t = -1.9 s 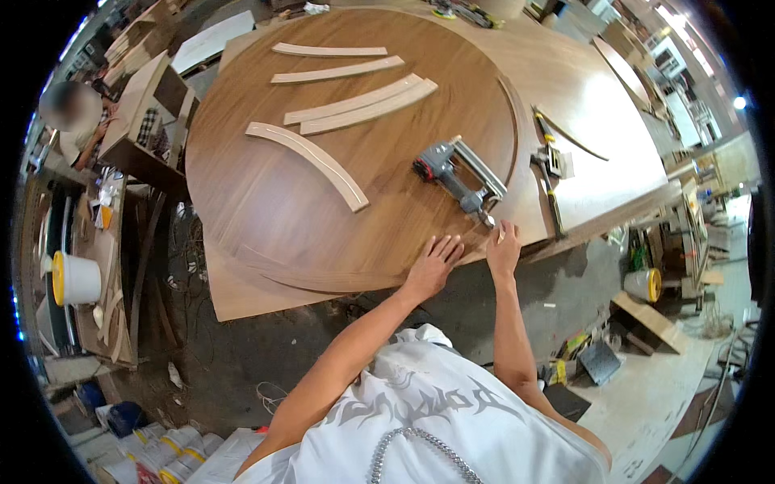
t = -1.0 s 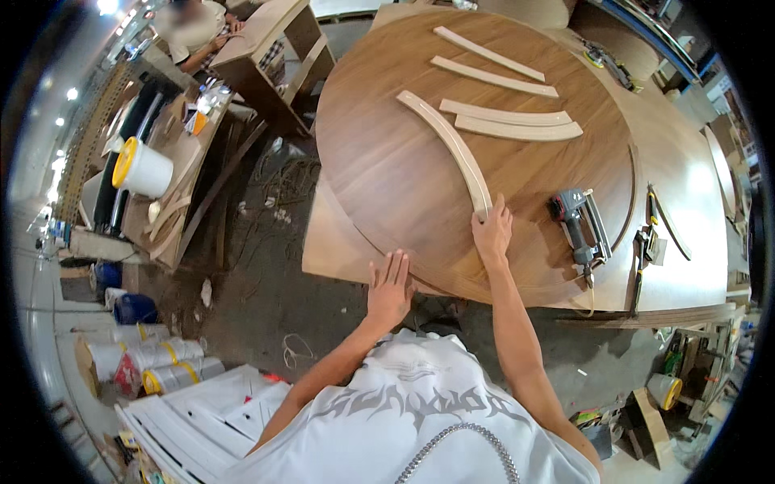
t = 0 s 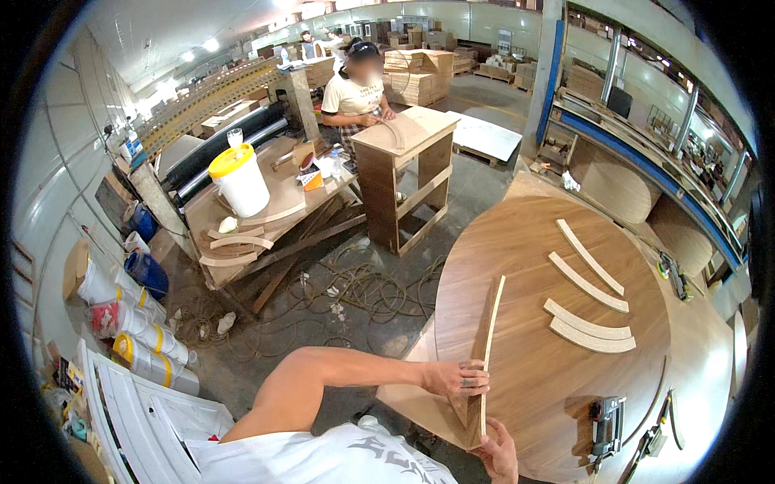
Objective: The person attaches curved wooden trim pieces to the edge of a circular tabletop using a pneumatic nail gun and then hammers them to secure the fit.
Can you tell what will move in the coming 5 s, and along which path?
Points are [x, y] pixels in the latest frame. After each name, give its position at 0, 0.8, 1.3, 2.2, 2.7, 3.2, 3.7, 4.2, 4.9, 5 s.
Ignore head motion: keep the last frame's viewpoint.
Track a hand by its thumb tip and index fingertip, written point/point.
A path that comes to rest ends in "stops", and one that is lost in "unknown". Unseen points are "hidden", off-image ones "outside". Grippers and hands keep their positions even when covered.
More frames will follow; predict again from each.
curved wooden trim strip: [482, 357] [448, 314] [447, 305] [443, 306] [445, 304] [448, 303] [443, 305] [447, 312] stops
left hand: [463, 396]/[488, 390] [442, 358]/[460, 352] [430, 354]/[453, 353] [432, 324]/[454, 330] [436, 321]/[457, 330] [441, 325]/[459, 330] [437, 324]/[456, 332] [439, 329]/[458, 335] [440, 335]/[460, 335] [438, 336]/[460, 336]
right hand: [482, 439]/[485, 421] [489, 388]/[497, 394] [438, 384]/[465, 374] [444, 399]/[475, 388] [441, 389]/[468, 380] [443, 386]/[467, 379] [444, 386]/[466, 379] [446, 389]/[467, 379] stops

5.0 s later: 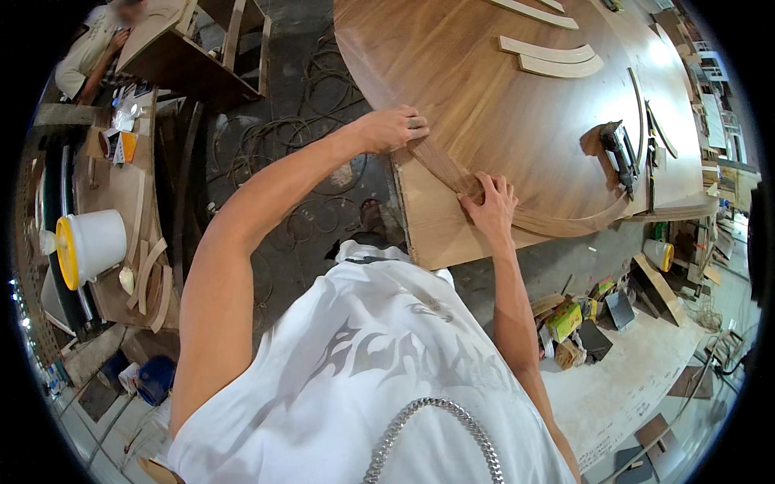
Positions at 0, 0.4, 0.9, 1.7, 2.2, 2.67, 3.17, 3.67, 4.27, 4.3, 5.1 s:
curved wooden trim strip: [395, 119] [380, 121] [383, 128] [401, 132] [408, 130] [409, 132] [411, 132] [412, 132] [407, 131] [407, 129] [388, 112]
gray pneumatic nail gun: [618, 154] [618, 154] [618, 154] [625, 162] [569, 220] [539, 222] [515, 211] [511, 209] [511, 220] [514, 225] [499, 286]
left hand: [404, 149]/[428, 131] [444, 195]/[463, 169] [429, 194]/[460, 169] [441, 183]/[467, 166] [448, 187]/[469, 169] [450, 190]/[469, 169] [454, 192]/[470, 170] [456, 191]/[470, 170] [452, 190]/[470, 168] [450, 189]/[470, 168] [400, 148]/[428, 132]
right hand: [465, 201]/[477, 176] [463, 204]/[474, 180] [590, 168]/[597, 161] [621, 161]/[625, 160] [564, 224]/[568, 225] [534, 229]/[541, 229] [505, 218]/[514, 225] [502, 213]/[509, 223] [502, 224]/[507, 230] [504, 225]/[508, 231] [507, 285]/[506, 291]

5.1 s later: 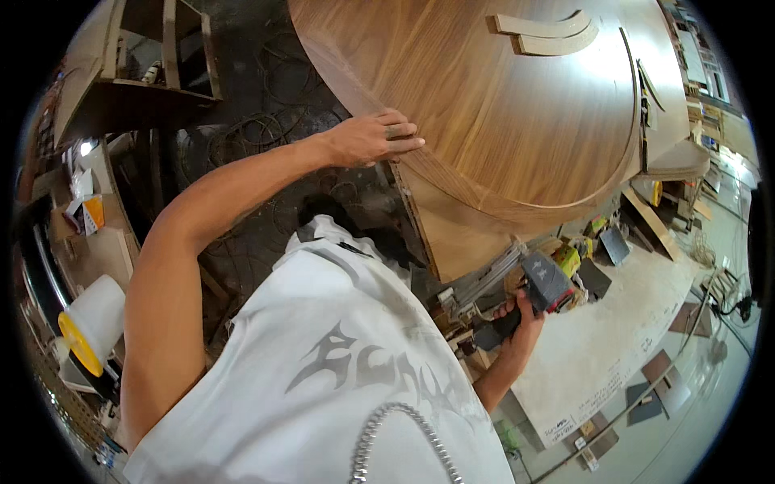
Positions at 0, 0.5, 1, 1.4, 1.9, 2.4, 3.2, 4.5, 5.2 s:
curved wooden trim strip: [378, 121] [386, 124] [384, 125] [385, 124] [394, 128] [393, 131] [395, 122] [397, 126] [407, 136]
gray pneumatic nail gun: [515, 290] [511, 268] [514, 265] [469, 226] [452, 207] [454, 205] [409, 146] [374, 86] [320, 26]
left hand: [397, 159]/[428, 142] [390, 154]/[423, 141] [390, 155]/[421, 141] [391, 154]/[420, 141] [391, 155]/[424, 142] [395, 155]/[421, 143] [338, 84]/[371, 91] [347, 67]/[318, 56] [349, 74]/[328, 59]
right hand: [522, 290]/[521, 292] [513, 267]/[513, 272] [514, 263]/[517, 270] [463, 224]/[469, 234] [448, 207]/[452, 222] [453, 208]/[459, 223] [423, 156]/[429, 171] [396, 106]/[404, 117] [338, 36]/[351, 48]

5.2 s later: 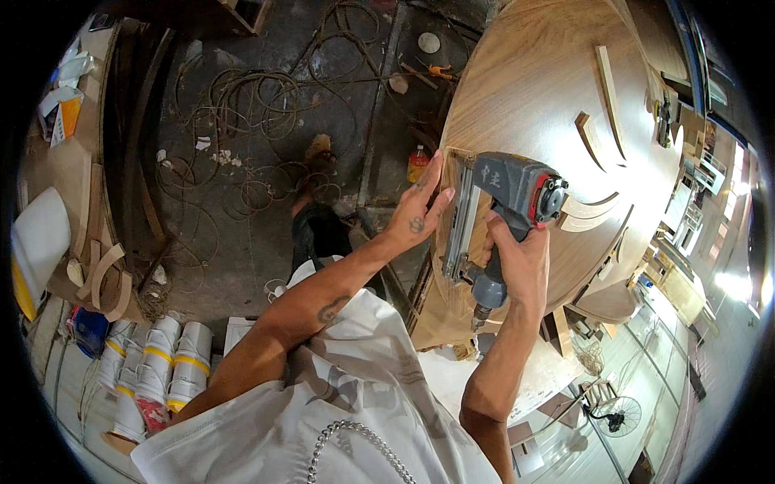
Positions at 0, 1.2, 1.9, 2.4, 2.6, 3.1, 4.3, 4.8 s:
curved wooden trim strip: [444, 248] [462, 251] stops
gray pneumatic nail gun: [500, 218] [496, 290] [509, 298] stops
curved wooden trim strip: [592, 208] [592, 208] [592, 208] [597, 217] [618, 249] [593, 366] [544, 52] [536, 52]
left hand: [449, 193]/[437, 153] [445, 178]/[414, 141] [535, 204]/[563, 183] [558, 180]/[566, 153] [541, 153]/[561, 116] [530, 236]/[631, 200] [455, 53]/[488, 82] [449, 56]/[480, 86]
right hand: [493, 215]/[491, 230] [484, 279]/[499, 273] [467, 291]/[489, 297] [450, 287]/[460, 291] [519, 286]/[515, 272] [553, 384]/[578, 360] [418, 166]/[479, 181] [414, 150]/[459, 153]

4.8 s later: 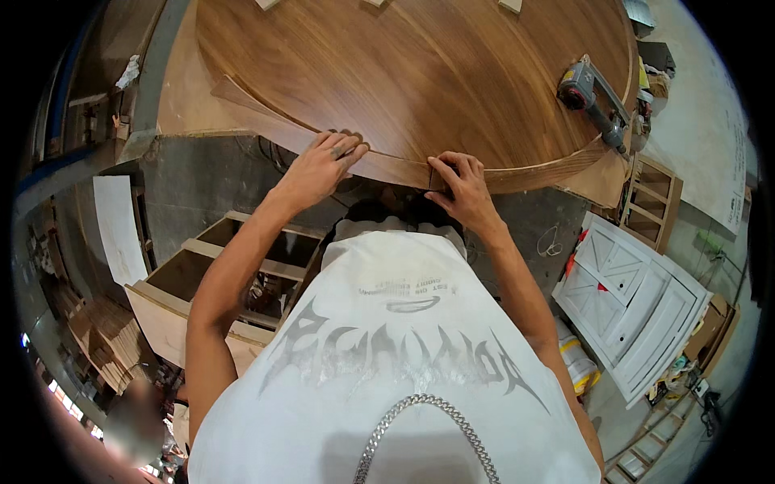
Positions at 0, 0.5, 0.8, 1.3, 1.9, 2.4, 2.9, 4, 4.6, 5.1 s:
curved wooden trim strip: [317, 145] [322, 145] [319, 147] [320, 145] [332, 150] [329, 150] [331, 146] [330, 142] [334, 141] [339, 153]
left hand: [346, 176]/[367, 148] [348, 174]/[369, 146] [348, 173]/[370, 147] [357, 166]/[372, 142] [361, 162]/[376, 142] [362, 164]/[374, 142] [368, 163]/[379, 141] [301, 101]/[268, 115] [302, 109]/[264, 117] [298, 113]/[260, 118]
right hand: [430, 196]/[432, 161] [429, 193]/[434, 162] [430, 192]/[433, 162] [436, 187]/[435, 160] [446, 184]/[441, 156] [443, 182]/[438, 156] [435, 180]/[433, 151] [432, 176]/[432, 150] [434, 178]/[431, 150] [475, 189]/[477, 152]

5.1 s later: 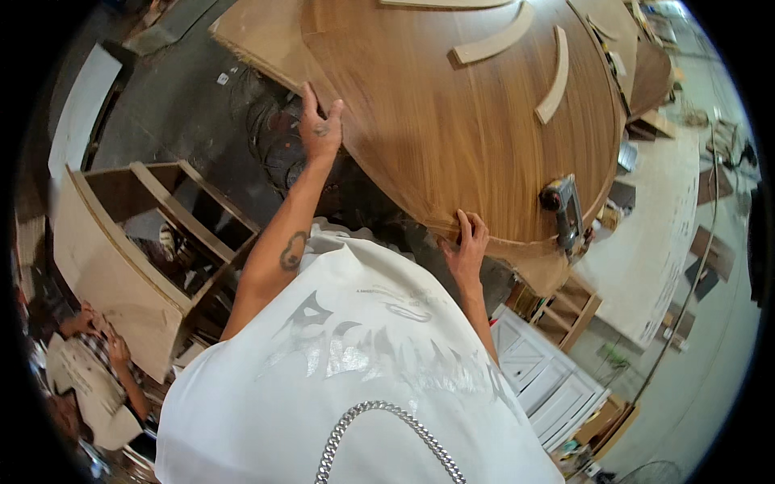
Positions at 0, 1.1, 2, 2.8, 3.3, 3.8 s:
curved wooden trim strip: [361, 155] [354, 146] [358, 148] [358, 144] [375, 165] [387, 176]
left hand: [342, 102]/[304, 83] [328, 97]/[292, 81] [332, 98]/[295, 85] [338, 100]/[300, 78] [403, 208]/[422, 187] [415, 222]/[444, 207]
right hand: [443, 241]/[462, 211] [433, 236]/[449, 213] [432, 235]/[450, 215] [434, 238]/[452, 218] [464, 257]/[496, 230] [425, 298]/[438, 296]

